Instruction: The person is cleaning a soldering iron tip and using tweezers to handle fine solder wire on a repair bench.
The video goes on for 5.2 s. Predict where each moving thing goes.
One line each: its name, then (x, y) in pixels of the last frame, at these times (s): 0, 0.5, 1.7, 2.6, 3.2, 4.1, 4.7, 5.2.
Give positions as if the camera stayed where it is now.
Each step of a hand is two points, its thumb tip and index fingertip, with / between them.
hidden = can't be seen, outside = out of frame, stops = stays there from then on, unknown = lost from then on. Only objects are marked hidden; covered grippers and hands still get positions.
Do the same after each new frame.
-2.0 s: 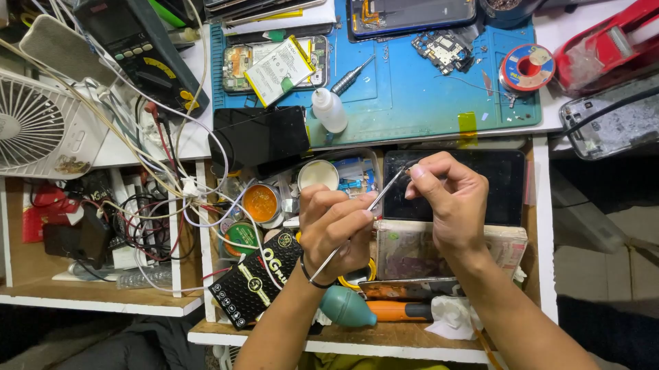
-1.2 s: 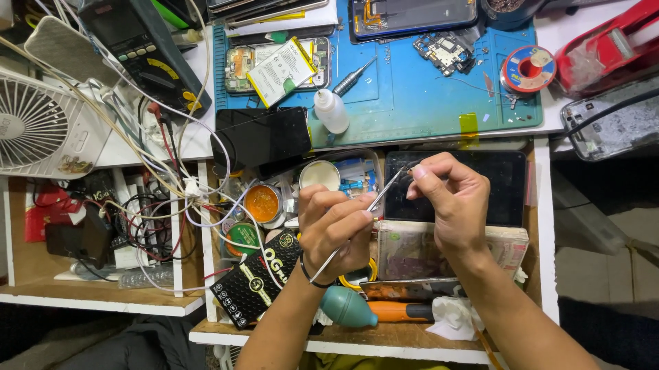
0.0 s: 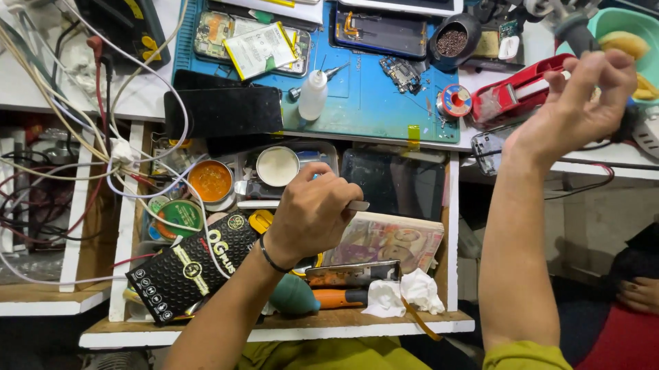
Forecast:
metal tweezers: (345, 202) (343, 204) (563, 219) (562, 253) (543, 244) (523, 263) (514, 263) (529, 276)
blue soldering iron: (589, 57) (590, 138) (483, 168) (450, 170) (465, 183) (443, 207) (438, 208) (447, 208)
gray phone frame: (492, 150) (492, 150) (492, 150) (492, 150) (492, 150) (522, 134) (516, 130) (530, 136)
red tape dispenser: (525, 90) (525, 90) (525, 90) (525, 90) (525, 90) (542, 82) (535, 79) (550, 83)
left hand: (347, 191)/(357, 197) (344, 192)/(353, 197) (528, 187)/(533, 211) (509, 208)/(499, 236) (492, 204)/(481, 232) (476, 216)/(461, 251) (472, 219)/(453, 254) (486, 231)/(471, 256)
right hand: (596, 57)/(583, 68) (600, 193)/(596, 195) (511, 294)/(501, 294) (579, 163)/(572, 164) (537, 197)/(534, 196) (505, 137)/(505, 137) (497, 117)/(497, 115) (553, 153)/(547, 154)

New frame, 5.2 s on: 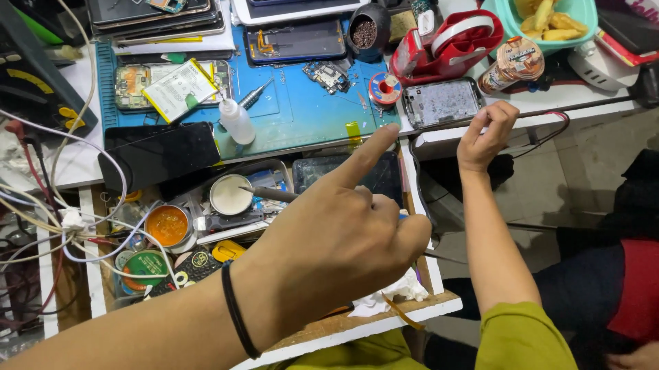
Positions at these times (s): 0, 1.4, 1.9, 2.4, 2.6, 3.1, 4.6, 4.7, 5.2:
metal tweezers: (430, 254) hidden (241, 248) (142, 198) (189, 215) (244, 203) (291, 182) stops
blue soldering iron: (335, 207) hidden (247, 235) (232, 231) (260, 225) (294, 210) (325, 201) stops
white-fronted wooden drawer: (535, 120) (565, 171) (535, 181) (535, 181) (535, 181) (535, 181) (535, 181) (535, 181) (538, 166)
right hand: (488, 113)/(484, 115) (493, 193)/(492, 189) (529, 188)/(527, 187) unknown

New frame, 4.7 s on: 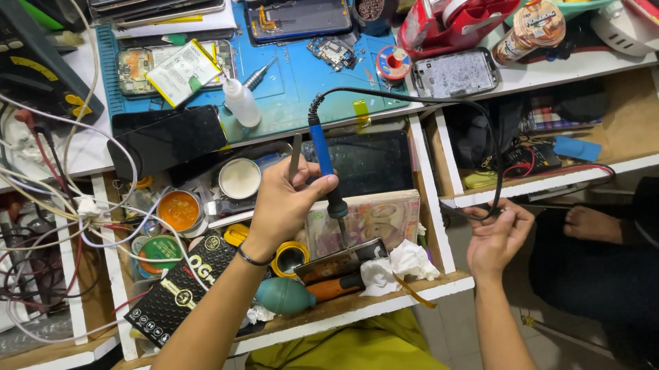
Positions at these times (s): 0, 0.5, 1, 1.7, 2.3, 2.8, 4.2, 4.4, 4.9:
metal tweezers: (295, 164) (300, 163) (301, 165) (300, 165) (292, 135) (289, 113) (289, 102) (292, 101) (294, 92)
blue soldering iron: (329, 182) (334, 181) (336, 183) (337, 182) (325, 153) (316, 141) stops
white-fronted wooden drawer: (551, 154) (554, 141) (555, 134) (556, 125) (527, 131) stops
left hand: (336, 178)/(299, 186) (339, 180)/(307, 187) (340, 182)/(308, 189) (340, 179)/(306, 187) (332, 152)/(292, 158) (322, 136)/(294, 138) (321, 123)/(298, 121) (316, 117)/(297, 123) (314, 110)/(293, 125)
right hand: (515, 213)/(512, 211) (514, 187)/(511, 184) (508, 172)/(504, 169) (501, 159)/(494, 159) (524, 164)/(522, 167) (351, 133)/(352, 138) (326, 113)/(327, 121) (323, 114)/(326, 121) (329, 114)/(332, 121)

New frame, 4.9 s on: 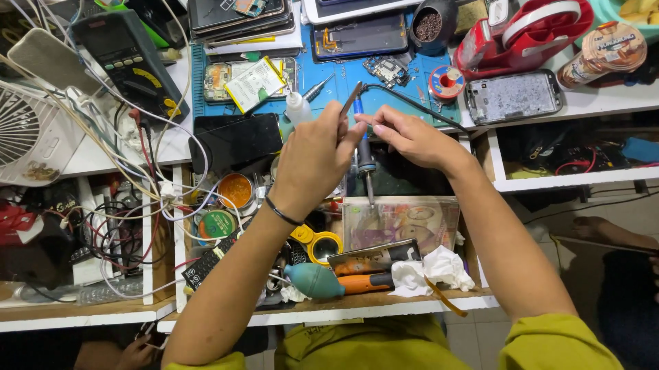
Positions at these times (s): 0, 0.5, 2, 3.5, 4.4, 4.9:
metal tweezers: (346, 107) (503, 82) (396, 44) (384, 50) (396, 57) (396, 54)
blue soldering iron: (364, 149) (369, 167) (363, 152) stops
left hand: (362, 124)/(342, 137) (463, 79)/(471, 86) (371, 86)/(377, 64) (369, 76)/(369, 61) (368, 74)/(378, 67) (378, 78)/(379, 63)
right hand: (377, 128)/(379, 135) (383, 135)/(366, 120) (377, 131)/(377, 134) (377, 134)/(389, 139) (378, 136)/(383, 141) (377, 138)/(384, 143)

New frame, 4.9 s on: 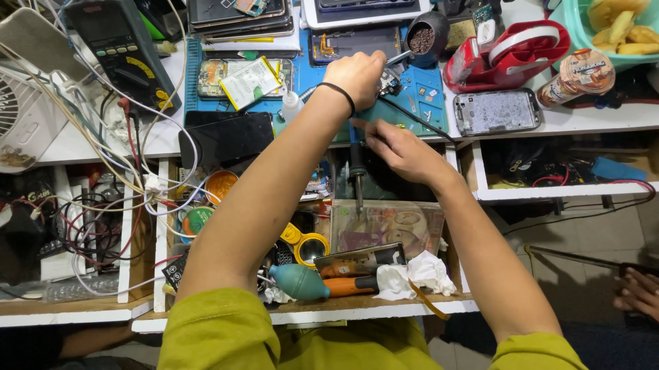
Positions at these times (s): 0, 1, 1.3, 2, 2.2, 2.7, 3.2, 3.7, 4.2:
metal tweezers: (389, 63) (420, 35) (370, 115) (354, 120) (356, 113) (356, 111) (429, 165) (475, 156) (471, 151)
tiny electronic component: hidden hidden (412, 147) (434, 143) (434, 144) (438, 141) hidden hidden hidden
red and blue solder wire spool: hidden (394, 79) (365, 81) stops
left hand: (371, 85)/(373, 71) (400, 60)/(399, 44) (384, 130)/(354, 125) (362, 139)/(344, 139) (361, 139)/(345, 136) (364, 132)/(339, 132) (399, 179)/(437, 137) (281, 241)/(290, 235) (275, 232)/(284, 235)
right hand: (368, 141)/(375, 147) (404, 128)/(400, 133) (418, 144)/(414, 148) (441, 140)/(435, 144) (441, 142)/(436, 145) (442, 142)/(441, 148) (435, 195)/(430, 199) (512, 160)/(502, 160) (505, 151)/(495, 153)

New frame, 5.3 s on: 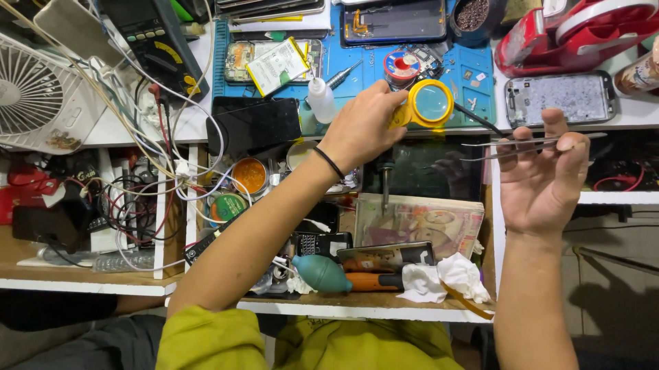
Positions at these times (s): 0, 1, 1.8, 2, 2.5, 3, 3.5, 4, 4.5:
metal tweezers: (535, 145) (532, 147) (448, 172) (427, 156) (250, 201) (111, 250) (176, 209) (187, 208) (208, 182)
tiny electronic component: hidden hidden (439, 214) (440, 192) (442, 150) (446, 149) (424, 152) (427, 149) (426, 156)
black OG Plus package: (206, 247) (206, 247) (206, 247) (206, 247) (206, 247) (205, 244) (240, 240) stops
left hand: (401, 130)/(398, 113) (413, 105)/(414, 88) (408, 205)/(417, 130) (382, 203)/(394, 132) (297, 197)/(296, 183) (127, 241)/(142, 192) (181, 198)/(185, 192) (214, 191)/(206, 194) (235, 175)/(233, 184)
right hand: (575, 148)/(561, 152) (573, 152)/(557, 155) (455, 204)/(443, 207) (459, 194)/(450, 196) (449, 149)/(447, 153) (452, 144)/(453, 147) (428, 147)/(430, 154) stops

